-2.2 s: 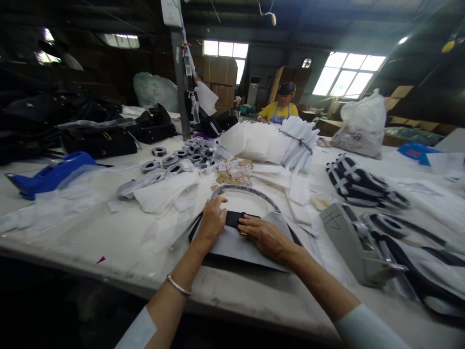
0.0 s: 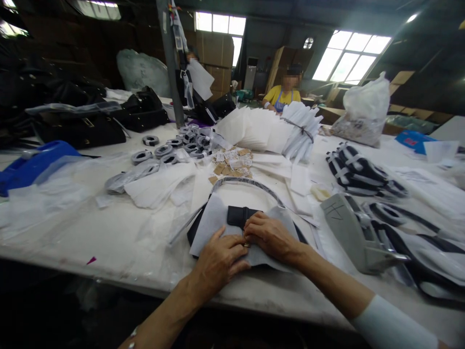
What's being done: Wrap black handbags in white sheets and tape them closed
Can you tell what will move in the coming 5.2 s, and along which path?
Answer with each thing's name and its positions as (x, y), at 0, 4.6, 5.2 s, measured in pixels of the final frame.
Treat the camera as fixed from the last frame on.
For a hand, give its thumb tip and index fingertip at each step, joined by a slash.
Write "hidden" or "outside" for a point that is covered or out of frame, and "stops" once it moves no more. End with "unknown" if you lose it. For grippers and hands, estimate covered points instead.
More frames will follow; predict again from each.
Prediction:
white wrapping sheet: (246, 244) hidden (255, 222)
white foam strip: hidden (310, 156) (257, 255)
right hand: (246, 236)/(246, 240) (322, 182)/(316, 180) (292, 274)/(291, 266)

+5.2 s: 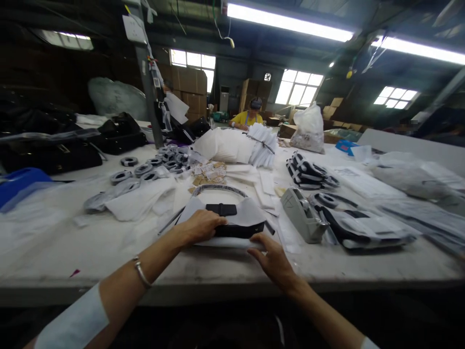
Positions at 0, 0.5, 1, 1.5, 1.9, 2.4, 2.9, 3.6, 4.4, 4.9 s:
white wrapping sheet: (225, 216) (218, 222) stops
white foam strip: (229, 242) (218, 241) (179, 246) stops
left hand: (212, 229)/(226, 226) (217, 237)/(226, 228) (218, 238)/(227, 229) (217, 239)/(229, 227) (218, 239)/(229, 229) (217, 243)/(226, 230) (222, 252)/(231, 237) (222, 248)/(229, 235) (226, 249)/(231, 232) (230, 249)/(229, 235)
right hand: (253, 248)/(252, 243) (255, 240)/(254, 238) (246, 229)/(237, 221) (256, 233)/(238, 226) (243, 230)/(231, 220) (239, 239)/(228, 229) (239, 240)/(228, 230) (239, 238)/(227, 228) (234, 256)/(228, 231) (252, 203)/(250, 202)

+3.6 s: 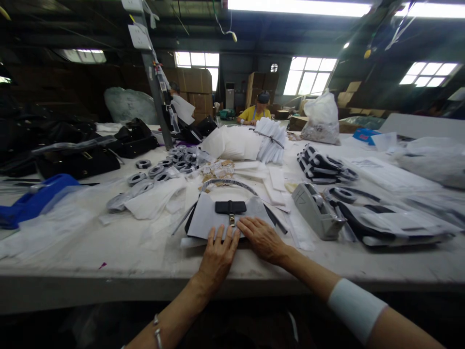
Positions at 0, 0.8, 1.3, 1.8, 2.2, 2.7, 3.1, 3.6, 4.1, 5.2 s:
white foam strip: (276, 195) (276, 195) (276, 195) (274, 190) (229, 183) (224, 220) (226, 223) (228, 222) (229, 225) (226, 220)
right hand: (249, 235)/(237, 224) (244, 251)/(238, 227) (261, 200)/(259, 199) (282, 187)/(279, 188) (264, 193)/(254, 186) (250, 227)/(236, 222) (254, 235)/(233, 226) (247, 235)/(232, 227) (247, 238)/(235, 224) (249, 228)/(236, 216)

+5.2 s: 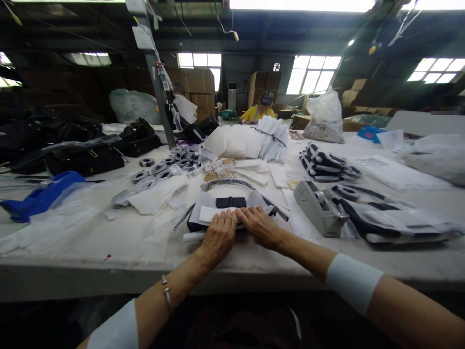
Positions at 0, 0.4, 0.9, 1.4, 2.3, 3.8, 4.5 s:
white wrapping sheet: (229, 210) (228, 204) (215, 199) (215, 197) (213, 198) (207, 197) (207, 197)
white foam strip: (227, 215) (225, 210) (220, 207) (223, 203) (224, 204) (218, 200) (216, 200)
thin translucent wrapping strip: hidden hidden hidden (301, 209) (296, 224) (271, 224) (266, 243)
left hand: (232, 227)/(235, 212) (228, 217)/(233, 207) (227, 219)/(230, 207) (222, 220)/(229, 208) (221, 218)/(228, 203) (214, 214)/(215, 200) (214, 212)/(214, 198)
right hand: (250, 224)/(237, 212) (248, 217)/(234, 206) (237, 213)/(234, 210) (264, 219)/(256, 211) (306, 229)/(305, 233) (258, 229)/(265, 212) (274, 213)/(275, 213)

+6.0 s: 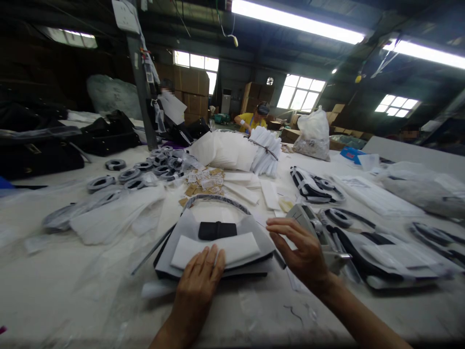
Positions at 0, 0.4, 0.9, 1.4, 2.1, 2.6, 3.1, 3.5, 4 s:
thin translucent wrapping strip: (260, 291) (249, 291) (246, 281) (249, 284) (241, 220) (245, 215) (238, 205) (243, 239) (252, 260)
right hand: (273, 236)/(264, 234) (247, 224)/(244, 227) (235, 214)/(237, 218) (226, 217)/(228, 206) (237, 222)/(239, 226) (243, 214)/(246, 216) (238, 196)/(241, 198) (243, 244)/(238, 247) (244, 264)/(236, 263)

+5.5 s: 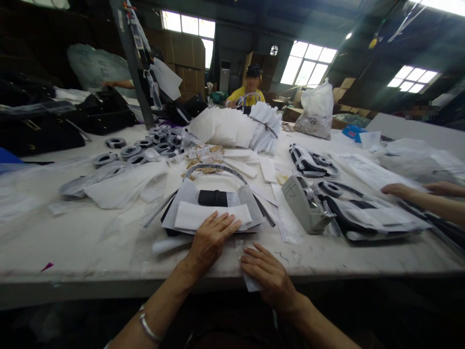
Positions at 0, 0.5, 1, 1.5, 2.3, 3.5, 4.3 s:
thin translucent wrapping strip: (247, 257) (246, 249) (239, 219) (236, 212) (240, 212) hidden hidden
left hand: (228, 231)/(241, 222) (230, 233)/(241, 225) (241, 237)/(241, 224) (233, 224)/(236, 226) (238, 224)/(239, 218) (240, 230)/(242, 221) (240, 229)/(242, 219)
right hand: (255, 274)/(240, 268) (254, 261)/(239, 257) (242, 220)/(240, 226) (235, 210)/(235, 216) (232, 211)/(235, 212) (333, 201)/(336, 210) (342, 209)/(345, 215)

